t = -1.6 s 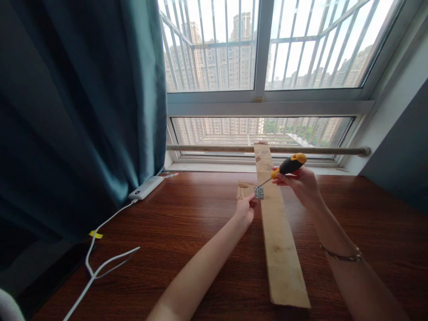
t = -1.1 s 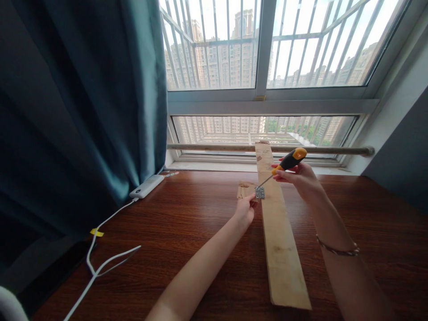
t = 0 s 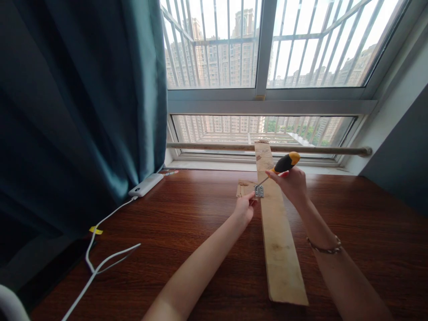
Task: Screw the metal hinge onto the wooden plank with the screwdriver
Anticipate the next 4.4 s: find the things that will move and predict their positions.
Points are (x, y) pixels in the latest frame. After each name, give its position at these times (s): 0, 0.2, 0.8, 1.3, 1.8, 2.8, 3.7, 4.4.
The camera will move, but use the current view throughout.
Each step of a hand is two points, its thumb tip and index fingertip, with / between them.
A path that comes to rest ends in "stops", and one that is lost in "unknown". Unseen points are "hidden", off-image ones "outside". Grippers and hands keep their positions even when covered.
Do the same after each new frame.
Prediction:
black and yellow screwdriver: (278, 169) (277, 169) (280, 171) (282, 167) (277, 167) (353, 215) (342, 220) (339, 222)
right hand: (266, 171)/(274, 172) (267, 174)/(272, 161) (265, 171)/(272, 168) (268, 169)/(278, 169) (267, 170)/(275, 169) (336, 207)/(340, 202) (330, 216)/(332, 207) (327, 218)/(326, 216)

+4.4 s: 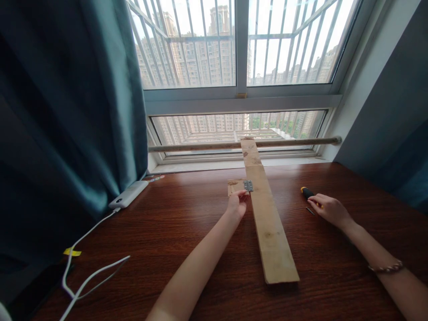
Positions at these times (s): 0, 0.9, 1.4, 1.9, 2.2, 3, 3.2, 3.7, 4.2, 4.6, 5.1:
black and yellow screwdriver: (314, 200) (314, 200) (314, 200) (314, 200) (314, 200) (319, 204) (313, 166) (275, 164) (274, 165) (270, 167) (267, 170)
small metal screw: (310, 210) (290, 198) (250, 188) (247, 191) (249, 189) (249, 192) (249, 193) (247, 191) (247, 191) (247, 191) hidden
right hand: (310, 202)/(309, 201) (292, 197)/(291, 197) (252, 186)/(251, 185) (250, 189)/(248, 189) (252, 184)/(252, 181) (310, 199)/(313, 194) (307, 161)/(315, 165) (273, 160)/(279, 160) (271, 162)/(279, 161) (265, 167)/(272, 163) (259, 176)/(268, 169)

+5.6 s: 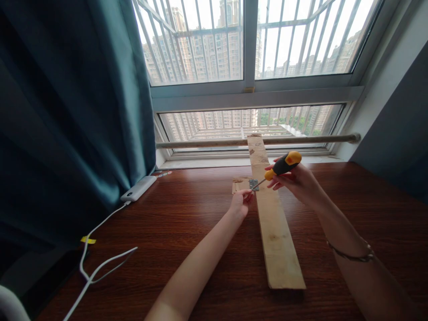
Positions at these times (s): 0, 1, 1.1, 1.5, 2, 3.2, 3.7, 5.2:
right hand: (271, 176)/(274, 168) (266, 173)/(275, 164) (269, 173)/(275, 164) (264, 173)/(276, 165) (265, 173)/(273, 167) (267, 172)/(273, 163) (270, 174)/(272, 164) (260, 175)/(271, 173)

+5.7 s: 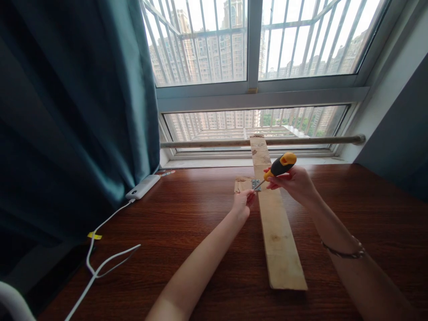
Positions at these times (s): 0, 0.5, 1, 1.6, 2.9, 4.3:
right hand: (267, 179)/(269, 172) (266, 176)/(271, 164) (264, 174)/(275, 171) (264, 175)/(275, 172) (265, 175)/(273, 175) (273, 168)/(278, 173)

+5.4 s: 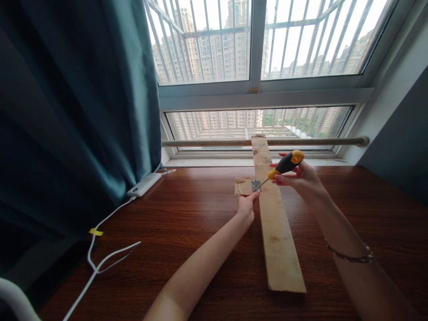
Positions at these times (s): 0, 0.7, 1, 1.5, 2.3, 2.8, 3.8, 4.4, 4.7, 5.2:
right hand: (273, 175)/(278, 156) (271, 175)/(276, 166) (267, 172)/(278, 170) (267, 176)/(274, 166) (266, 175)/(277, 172) (268, 179)/(272, 169) (270, 177)/(279, 161) (268, 178)/(274, 167) (268, 181)/(272, 166) (271, 184)/(271, 170)

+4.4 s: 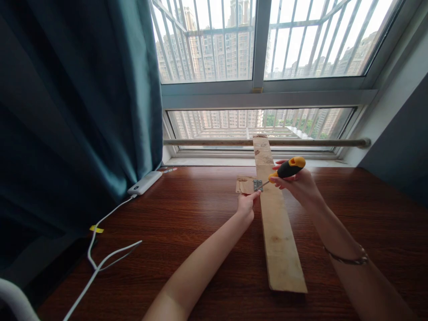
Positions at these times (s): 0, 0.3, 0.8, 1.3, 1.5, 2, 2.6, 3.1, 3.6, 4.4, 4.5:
right hand: (271, 178)/(276, 167) (271, 181)/(275, 166) (274, 184)/(273, 170) (269, 174)/(278, 167) (275, 181)/(274, 168) (273, 182)/(273, 167) (269, 172)/(279, 169) (273, 174)/(281, 170) (276, 168)/(291, 166) (280, 172)/(285, 160) (279, 172)/(284, 161)

